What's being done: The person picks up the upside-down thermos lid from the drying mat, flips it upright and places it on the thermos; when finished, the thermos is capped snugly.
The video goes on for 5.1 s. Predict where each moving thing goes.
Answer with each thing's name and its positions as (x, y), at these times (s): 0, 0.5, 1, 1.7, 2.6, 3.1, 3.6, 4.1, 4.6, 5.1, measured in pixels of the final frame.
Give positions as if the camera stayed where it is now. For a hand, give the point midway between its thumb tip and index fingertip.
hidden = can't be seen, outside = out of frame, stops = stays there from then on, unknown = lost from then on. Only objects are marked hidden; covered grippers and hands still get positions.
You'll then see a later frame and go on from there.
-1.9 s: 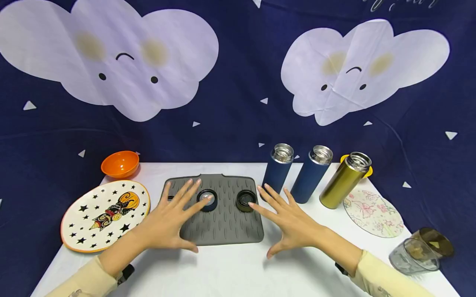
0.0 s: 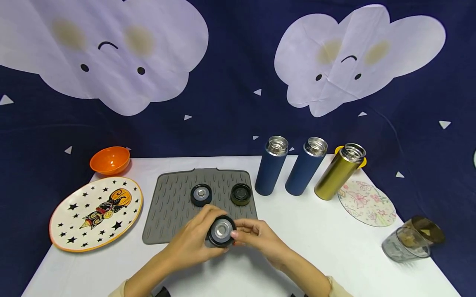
blue thermos lid with steel top: (222, 231) (228, 231) (232, 233) (232, 241) (231, 220) (244, 188) (266, 167) (291, 171) stops
navy blue thermos: (271, 167) (271, 167) (271, 167) (271, 167) (271, 167) (274, 173) (279, 196) stops
left hand: (228, 233) (234, 233) (231, 228) (240, 243) (239, 221) (250, 189) (271, 168) (296, 172) (297, 174) (293, 168)
right hand: (230, 231) (235, 233) (239, 237) (240, 249) (275, 162) (273, 169) (277, 192) (279, 195) stops

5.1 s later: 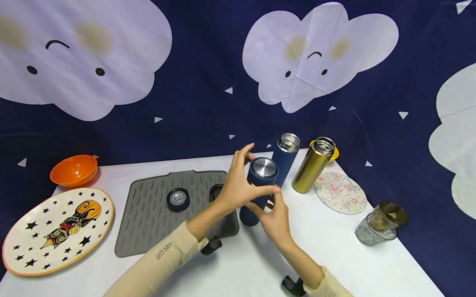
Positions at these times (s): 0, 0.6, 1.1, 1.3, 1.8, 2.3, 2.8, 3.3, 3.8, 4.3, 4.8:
blue thermos lid with steel top: (263, 171) (264, 172) (264, 172) (264, 173) (264, 172) (263, 173) (262, 172) (261, 173) (259, 173) (254, 143) (248, 141)
navy blue thermos: (256, 198) (257, 197) (257, 198) (257, 198) (257, 198) (256, 197) (256, 197) (254, 197) (253, 198) (247, 170) (244, 167)
left hand: (266, 165) (266, 166) (268, 169) (265, 166) (267, 169) (265, 168) (271, 171) (268, 183) (269, 179) (192, 190) (171, 198)
right hand: (255, 195) (255, 194) (255, 194) (256, 193) (254, 194) (255, 194) (255, 194) (254, 194) (254, 193) (248, 164) (245, 160)

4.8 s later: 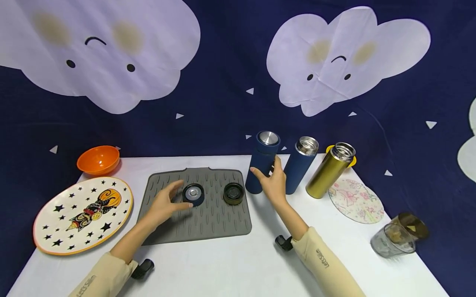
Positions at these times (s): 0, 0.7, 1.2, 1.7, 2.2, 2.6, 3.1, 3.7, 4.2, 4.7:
blue thermos lid with glossy black top: (193, 195) (197, 195) (222, 218) (228, 226) (232, 228) (230, 236) (233, 241) (233, 229) (239, 217) (251, 191)
navy blue thermos: (300, 166) (300, 166) (300, 166) (300, 166) (300, 166) (300, 166) (300, 166) (300, 166) (297, 170) (281, 195)
left hand: (188, 193) (200, 195) (226, 218) (234, 226) (228, 219) (235, 232) (244, 241) (242, 230) (248, 218) (260, 193)
right hand: (261, 160) (256, 187) (233, 218) (234, 229) (240, 233) (242, 245) (244, 248) (299, 164) (298, 168) (281, 191)

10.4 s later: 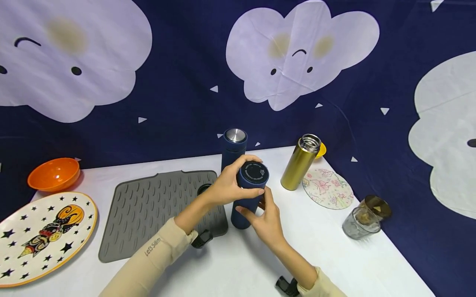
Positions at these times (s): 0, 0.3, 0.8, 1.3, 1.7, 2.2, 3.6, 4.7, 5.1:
left hand: (262, 177) (262, 173) (265, 174) (265, 173) (261, 173) (262, 177) (260, 180) (249, 165) (252, 174)
right hand: (246, 196) (246, 196) (245, 196) (247, 196) (246, 196) (246, 196) (241, 190) stops

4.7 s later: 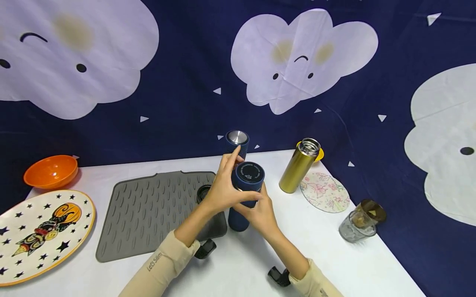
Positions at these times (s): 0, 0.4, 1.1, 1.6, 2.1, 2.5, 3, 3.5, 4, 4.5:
blue thermos lid with glossy black top: (249, 176) (251, 177) (248, 180) (250, 179) (250, 180) (244, 197) (238, 210) (237, 213) (263, 160) (270, 140)
navy blue thermos: (243, 204) (245, 204) (244, 206) (244, 205) (243, 205) (237, 213) (235, 220) (234, 223) (256, 178) (262, 164)
left hand: (251, 167) (255, 175) (255, 177) (252, 177) (258, 180) (252, 207) (250, 217) (245, 228) (211, 186) (203, 197)
right hand: (241, 189) (242, 191) (241, 191) (241, 190) (241, 193) (235, 208) (231, 217) (231, 220) (252, 172) (261, 153)

